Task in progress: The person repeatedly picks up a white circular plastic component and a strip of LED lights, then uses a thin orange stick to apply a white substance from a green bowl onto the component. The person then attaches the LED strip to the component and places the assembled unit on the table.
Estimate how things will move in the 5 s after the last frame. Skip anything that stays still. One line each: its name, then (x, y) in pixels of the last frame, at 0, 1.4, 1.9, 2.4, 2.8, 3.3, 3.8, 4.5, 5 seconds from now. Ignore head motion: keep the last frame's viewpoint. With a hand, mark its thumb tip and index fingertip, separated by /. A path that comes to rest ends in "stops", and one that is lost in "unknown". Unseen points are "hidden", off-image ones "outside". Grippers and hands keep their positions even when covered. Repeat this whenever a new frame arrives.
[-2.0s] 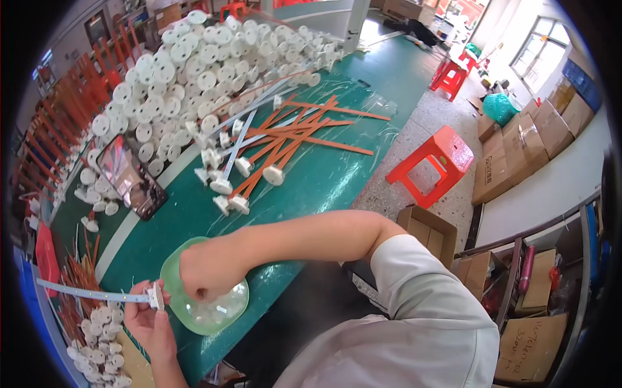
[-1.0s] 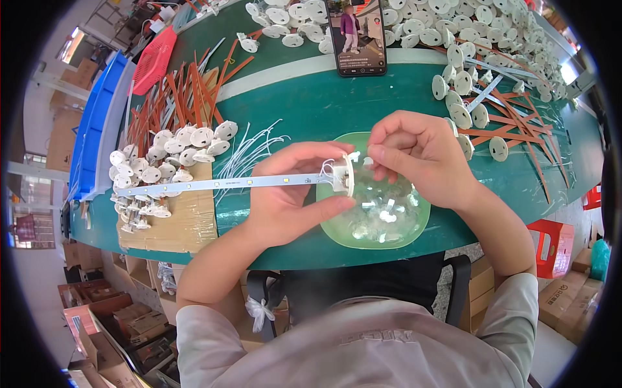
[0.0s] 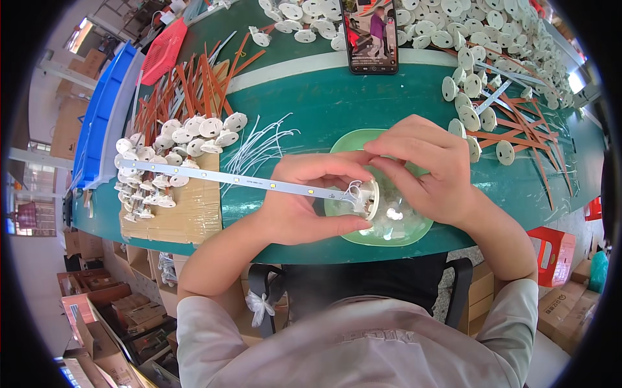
LED strip with round white base: (253, 182) (257, 167) (257, 174) (251, 144) (149, 65) hidden hidden hidden hidden
LED strip with round white base: (495, 96) (495, 96) (495, 96) (495, 96) (495, 96) (495, 96) (495, 96) (512, 81) (455, 59)
left hand: (364, 228)/(370, 177) (343, 233)/(355, 166) (355, 214)/(357, 157) (356, 202)/(356, 138) (216, 87)/(204, 69) (179, 104)/(163, 112) (221, 92)/(208, 89) (237, 98)/(228, 93) (323, 186)/(320, 104)
right hand: (381, 162)/(377, 152) (373, 210)/(369, 203) (375, 189)/(372, 179) (371, 180)/(371, 173) (435, 78)/(447, 74) (502, 81)/(504, 80) (506, 93)/(505, 90) (479, 85)/(475, 73) (408, 130)/(411, 125)

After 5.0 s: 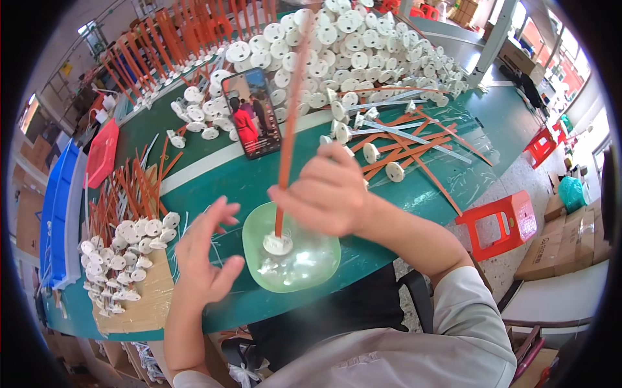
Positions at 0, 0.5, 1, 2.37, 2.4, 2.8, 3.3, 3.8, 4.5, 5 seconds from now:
LED strip with round white base: (290, 136) (240, 134) (187, 188) (200, 189) (198, 190) (173, 202) (174, 192) (141, 215) (159, 216) (165, 248)
left hand: (239, 255)/(220, 197) (250, 260)/(241, 222) (256, 267)/(247, 221) (252, 247)/(253, 207) (260, 253)/(259, 205) (267, 250)/(255, 219) (263, 262)/(251, 224) (224, 238)/(215, 199) (253, 246)/(234, 191) (254, 243)/(234, 197)
right hand: (289, 195)/(285, 192) (272, 239)/(259, 236) (273, 247)/(258, 244) (275, 237)/(269, 219) (273, 238)/(266, 221) (274, 229)/(265, 224) (274, 241)/(263, 233) (280, 251)/(277, 234) (279, 235)/(284, 233) (274, 216)/(265, 207)

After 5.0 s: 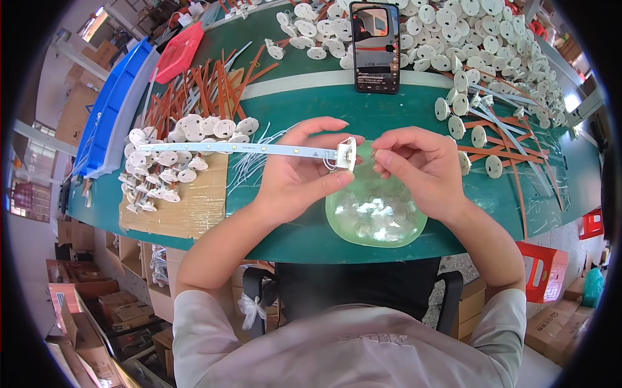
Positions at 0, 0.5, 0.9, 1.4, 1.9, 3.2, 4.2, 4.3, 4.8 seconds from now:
LED strip with round white base: (248, 148) (258, 167) (261, 160) (251, 163) (243, 174) (242, 178) (248, 173) (251, 173) (264, 171)
left hand: (349, 178)/(340, 121) (352, 203)/(362, 157) (349, 208)/(362, 163) (340, 207)/(357, 164) (345, 194)/(347, 148) (340, 194)/(340, 146) (310, 179)/(298, 133) (311, 183)/(301, 136) (344, 195)/(339, 148)
right hand: (381, 157)/(373, 144) (384, 161)/(385, 151) (380, 167)/(375, 155) (380, 162)/(383, 152) (370, 174)/(372, 163) (361, 184)/(364, 176) (343, 186)/(348, 176) (346, 183)/(352, 175) (359, 192)/(367, 185)

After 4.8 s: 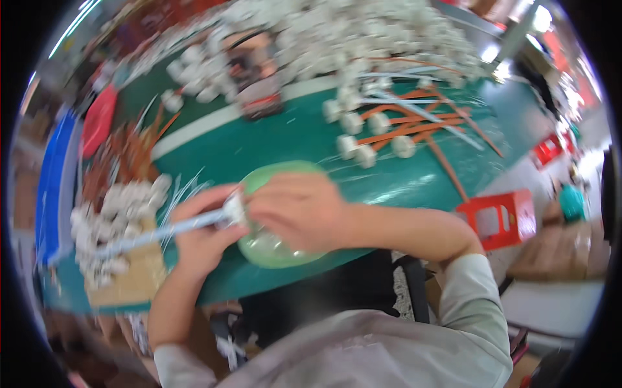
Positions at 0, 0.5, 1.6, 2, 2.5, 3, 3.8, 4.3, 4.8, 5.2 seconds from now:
LED strip with round white base: (170, 231) (168, 220) (170, 217) (153, 206) (69, 180) hidden hidden hidden hidden hidden
LED strip with round white base: hidden hidden hidden hidden hidden hidden (400, 70) (325, 103) (252, 124) (214, 135)
left hand: (247, 229)/(232, 186) (247, 233)/(233, 182) (240, 225)/(233, 173) (248, 203)/(231, 158) (99, 207)/(94, 208) (199, 157)/(185, 160) (235, 182)/(230, 187) (257, 200)/(236, 155) (233, 193)/(246, 165) (249, 208)/(265, 169)
right hand: (257, 223)/(258, 215) (255, 216)/(250, 209) (253, 204)/(250, 200) (261, 194)/(253, 187) (264, 192)/(261, 186) (264, 189)/(264, 183) (368, 79)/(364, 70) (320, 125)/(306, 117) (285, 178)/(283, 168) (273, 190)/(260, 182)

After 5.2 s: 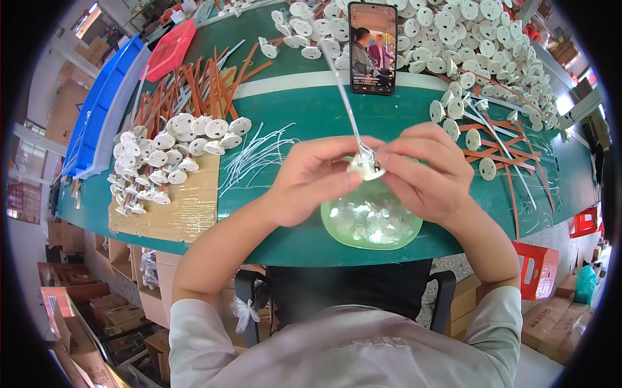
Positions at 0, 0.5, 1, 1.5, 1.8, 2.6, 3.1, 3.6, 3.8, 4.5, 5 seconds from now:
LED strip with round white base: (342, 92) (285, 109) (301, 100) (252, 110) (252, 111) (276, 153) (269, 145) (275, 142) (279, 155) stops
left hand: (357, 178)/(376, 145) (357, 202)/(375, 156) (353, 208)/(372, 166) (347, 152)/(347, 114) (348, 155)/(347, 115) (363, 194)/(362, 133) (364, 205)/(370, 147) (355, 222)/(369, 155) (365, 207)/(363, 140) (366, 206)/(364, 148) (356, 204)/(360, 146)
right hand: (382, 169)/(383, 156) (388, 186)/(374, 170) (382, 189)/(369, 180) (366, 209)/(366, 198) (371, 213)/(368, 209) (382, 175)/(386, 166) (385, 189)/(385, 170) (382, 195)/(381, 182) (384, 182)/(388, 171) (384, 176)/(388, 169) (379, 179)/(383, 172)

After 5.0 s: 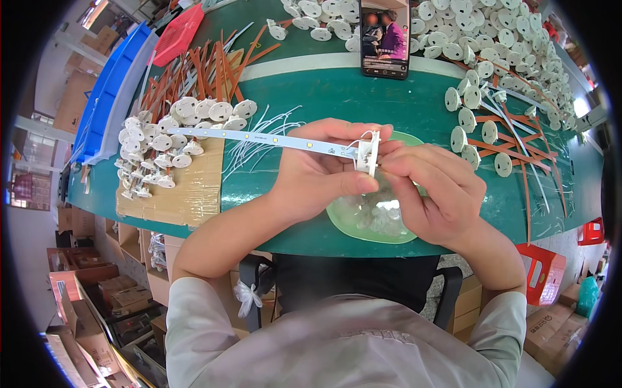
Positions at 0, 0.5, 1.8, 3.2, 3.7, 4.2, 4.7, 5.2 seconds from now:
LED strip with round white base: (522, 147) (522, 147) hidden (516, 124) (516, 69) (473, 82) (416, 89) (344, 58)
left hand: (361, 194)/(367, 132) (367, 194)/(370, 135) (153, 117)/(133, 123) (353, 135)/(342, 142) (350, 135)/(352, 127) (366, 158)/(368, 113) (359, 138)/(384, 114) (370, 169)/(386, 129)
right hand: (387, 168)/(390, 161) (390, 165)/(390, 161) (374, 160)/(378, 155) (520, 119)/(518, 114) (509, 69)/(509, 62) (438, 108)/(437, 103) (389, 157)/(400, 144) (390, 157)/(389, 147)

